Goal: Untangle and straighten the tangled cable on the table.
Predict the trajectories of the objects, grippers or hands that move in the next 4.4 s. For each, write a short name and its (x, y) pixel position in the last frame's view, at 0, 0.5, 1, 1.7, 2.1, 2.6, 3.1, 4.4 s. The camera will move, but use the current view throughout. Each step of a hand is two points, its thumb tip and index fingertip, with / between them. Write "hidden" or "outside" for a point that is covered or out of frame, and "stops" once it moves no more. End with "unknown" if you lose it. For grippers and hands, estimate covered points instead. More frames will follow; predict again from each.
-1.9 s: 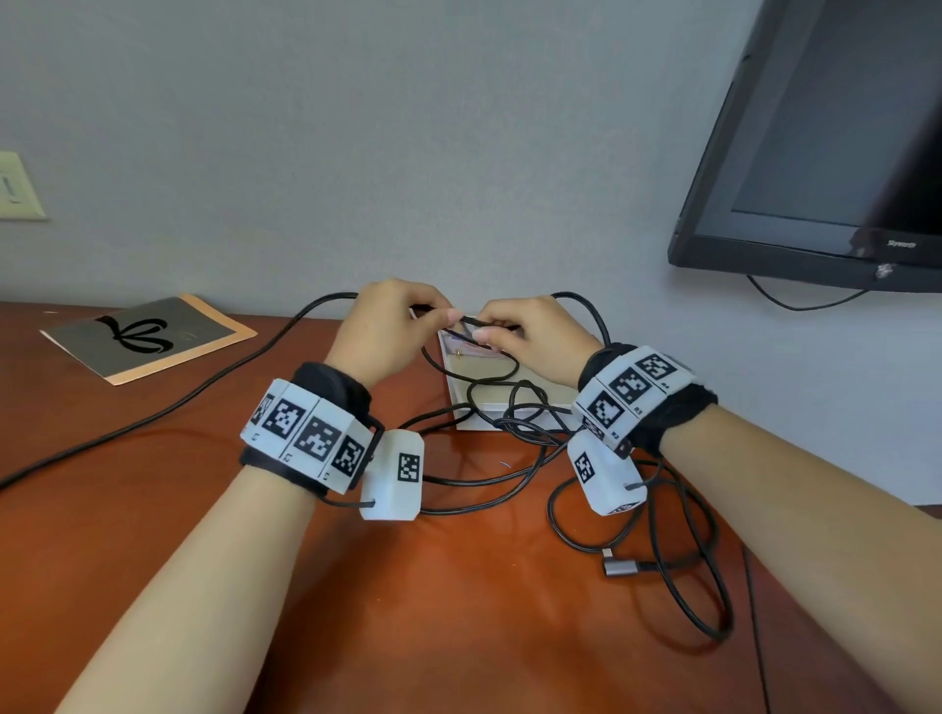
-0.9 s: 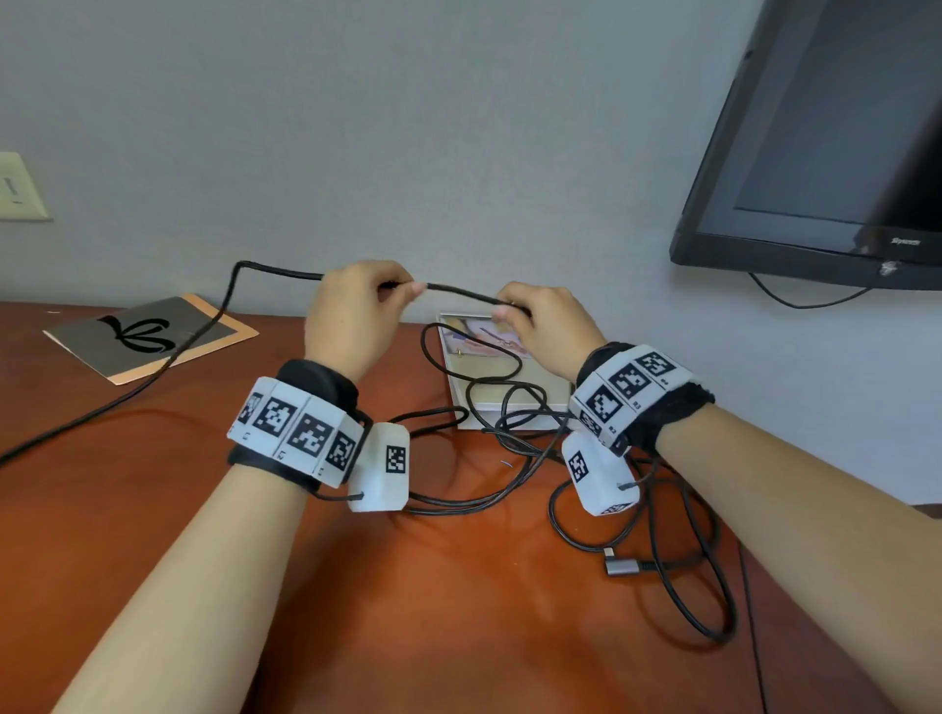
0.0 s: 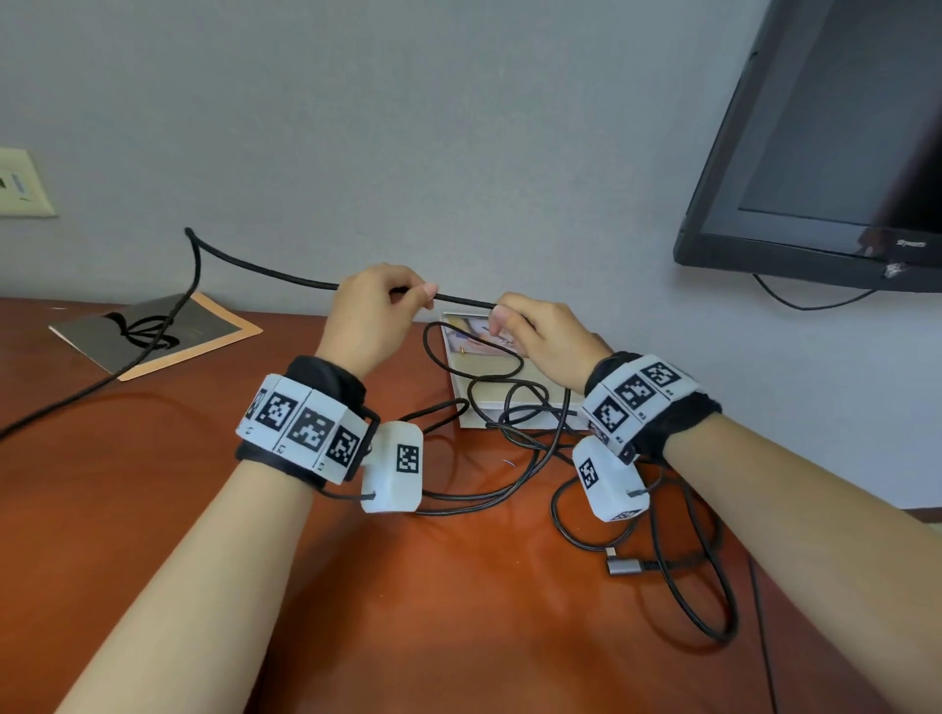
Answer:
long black cable: (465, 302) (472, 312) (459, 285) (431, 269) (441, 292) (471, 295) (479, 275) (462, 287)
left hand: (431, 277)/(428, 304) (449, 284)/(435, 294) (400, 256)/(393, 268) (406, 249)/(386, 287) (407, 265)/(384, 285) (449, 281)/(430, 300) (440, 273)/(433, 290) (412, 279)/(390, 297)
right hand: (494, 307)/(496, 335) (498, 310)/(508, 326) (513, 286)/(532, 334) (457, 262)/(452, 304) (479, 298)/(470, 326) (490, 298)/(481, 321) (519, 288)/(512, 309) (508, 296)/(504, 320)

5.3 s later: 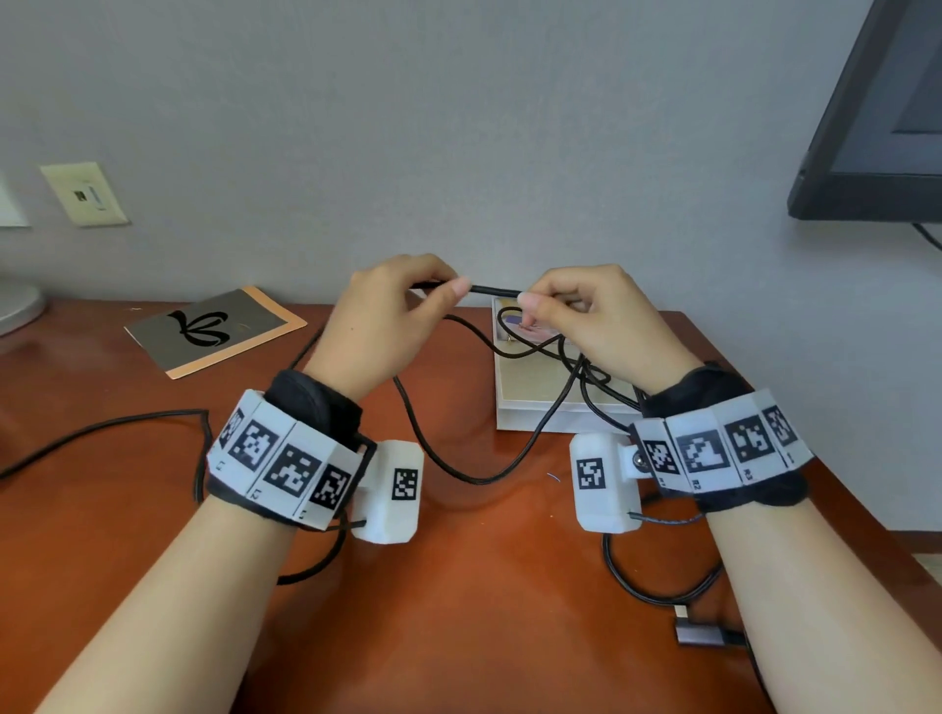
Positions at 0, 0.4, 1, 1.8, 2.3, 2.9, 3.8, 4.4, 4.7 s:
long black cable: (495, 291) (480, 280) (483, 263) (484, 246) (482, 263) (480, 242) (497, 286) (479, 254) (490, 282)
left hand: (461, 275)/(456, 289) (423, 262)/(414, 279) (415, 254)/(401, 274) (425, 248)/(404, 279) (416, 242)/(408, 280) (408, 245)/(411, 211) (467, 273)/(461, 290) (423, 241)/(422, 253) (462, 257)/(446, 286)
right hand: (519, 293)/(522, 319) (531, 290)/(529, 311) (545, 276)/(537, 303) (551, 274)/(543, 302) (538, 283)/(530, 308) (552, 284)/(542, 307) (526, 293)/(513, 310) (533, 287)/(525, 310) (520, 299)/(510, 319)

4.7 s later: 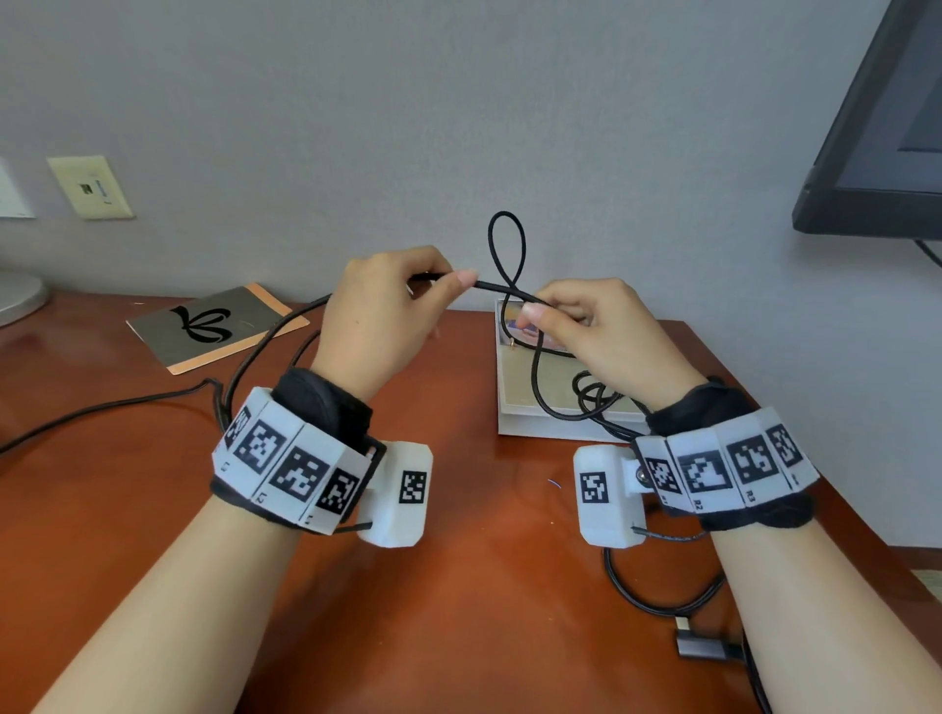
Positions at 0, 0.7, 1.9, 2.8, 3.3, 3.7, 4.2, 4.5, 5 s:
long black cable: (497, 287) (497, 290) (497, 286) (496, 295) (468, 288) (463, 278) (468, 285) (498, 299) (481, 289)
left hand: (471, 261)/(453, 290) (457, 266)/(444, 289) (476, 260)/(453, 296) (483, 261)/(460, 283) (421, 244)/(404, 264) (398, 230)/(392, 253) (415, 251)/(387, 292) (483, 279)/(458, 303) (430, 269)/(416, 286)
right hand: (527, 305)/(516, 324) (537, 294)/(528, 317) (517, 294)/(496, 313) (511, 303)/(505, 330) (506, 310)/(501, 322) (524, 298)/(517, 322) (520, 301)/(505, 308) (512, 305)/(494, 319) (536, 291)/(515, 304)

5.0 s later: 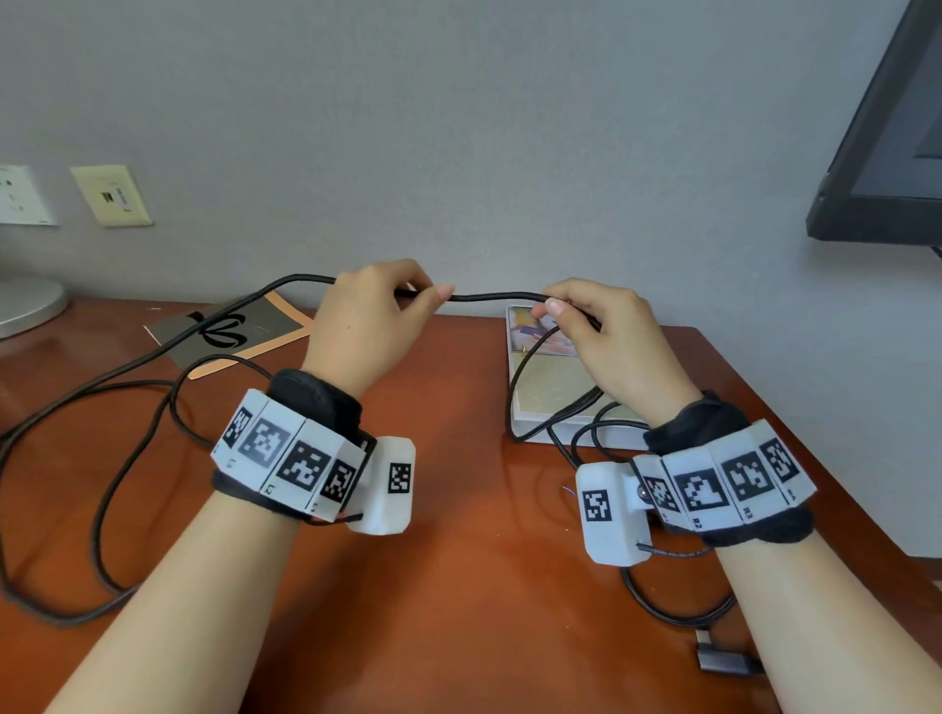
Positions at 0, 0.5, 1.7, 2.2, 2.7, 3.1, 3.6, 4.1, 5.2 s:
long black cable: (497, 296) (502, 294) (486, 279) (487, 310) (498, 305) (498, 300) (488, 287) (495, 300) (481, 273)
left hand: (447, 276)/(432, 294) (457, 281)/(440, 309) (426, 250)/(419, 278) (440, 273)/(408, 290) (466, 275)/(439, 302) (467, 273)/(450, 307) (433, 254)/(400, 301) (466, 264)/(435, 304) (419, 246)/(397, 280)
right hand: (552, 298)/(531, 311) (542, 307)/(532, 320) (540, 293)/(548, 343) (542, 303)/(545, 343) (529, 295)/(531, 342) (533, 292)/(532, 335) (549, 288)/(537, 331) (529, 304)/(521, 337) (544, 295)/(540, 326)

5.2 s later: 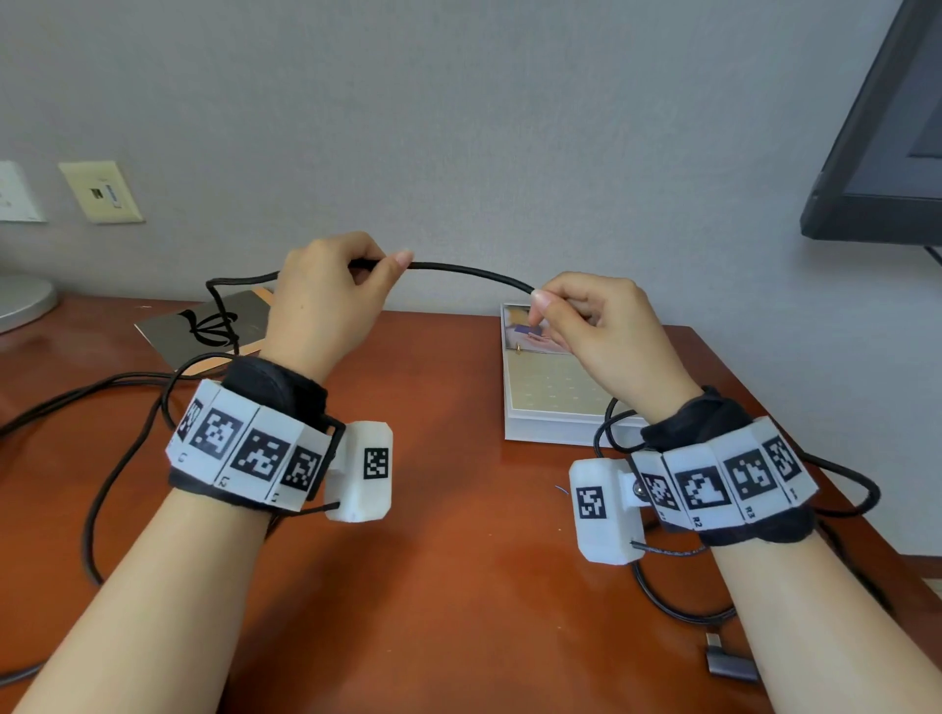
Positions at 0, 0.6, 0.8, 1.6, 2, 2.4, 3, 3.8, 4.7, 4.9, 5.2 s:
long black cable: (473, 271) (494, 295) (494, 284) (465, 378) (503, 357) (496, 324) (477, 350) (461, 359) (456, 342) (467, 347) (464, 341)
left hand: (410, 244)/(388, 277) (483, 268)/(451, 293) (482, 259)/(450, 281) (456, 306)/(419, 313) (492, 302)/(458, 310) (485, 295)/(449, 310) (463, 346)/(436, 354) (402, 349)/(366, 372) (380, 342)/(361, 355) (445, 358)/(417, 357) (390, 346)/(355, 373)
right hand: (536, 293)/(532, 325) (506, 306)/(504, 336) (505, 291)/(508, 325) (563, 224)/(573, 280) (495, 349)/(493, 316) (501, 333)/(502, 356) (501, 348)/(505, 383) (526, 351)/(531, 382) (555, 340)/(545, 362) (518, 344)/(508, 365) (546, 361)/(549, 383)

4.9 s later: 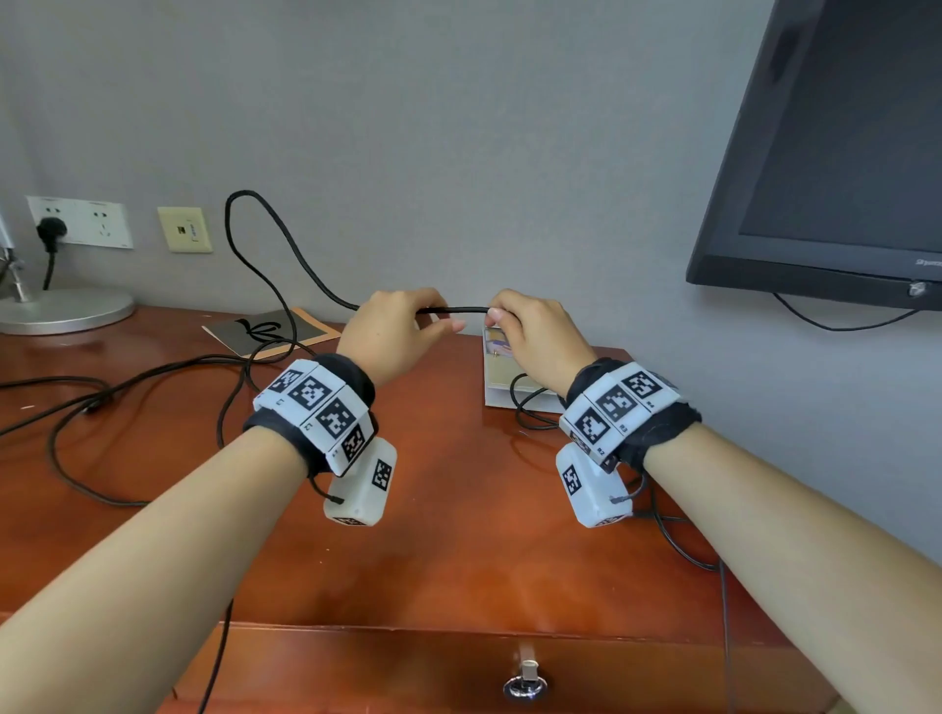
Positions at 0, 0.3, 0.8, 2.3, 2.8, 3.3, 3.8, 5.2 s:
long black cable: (469, 309) (468, 307) (464, 313) (450, 339) (454, 331) (436, 314) (460, 325) (470, 343)
left hand: (460, 311)/(443, 316) (430, 306)/(408, 324) (436, 307)/(415, 327) (433, 341)/(406, 345) (451, 338)/(426, 339) (381, 308)/(363, 322) (440, 324)/(433, 319) (456, 339)/(432, 348)
right hand: (496, 307)/(490, 322) (510, 318)/(512, 334) (488, 322)/(487, 334) (467, 338)/(473, 348) (463, 331)/(469, 343) (489, 330)/(500, 342) (490, 332)/(494, 350) (489, 346)/(500, 367)

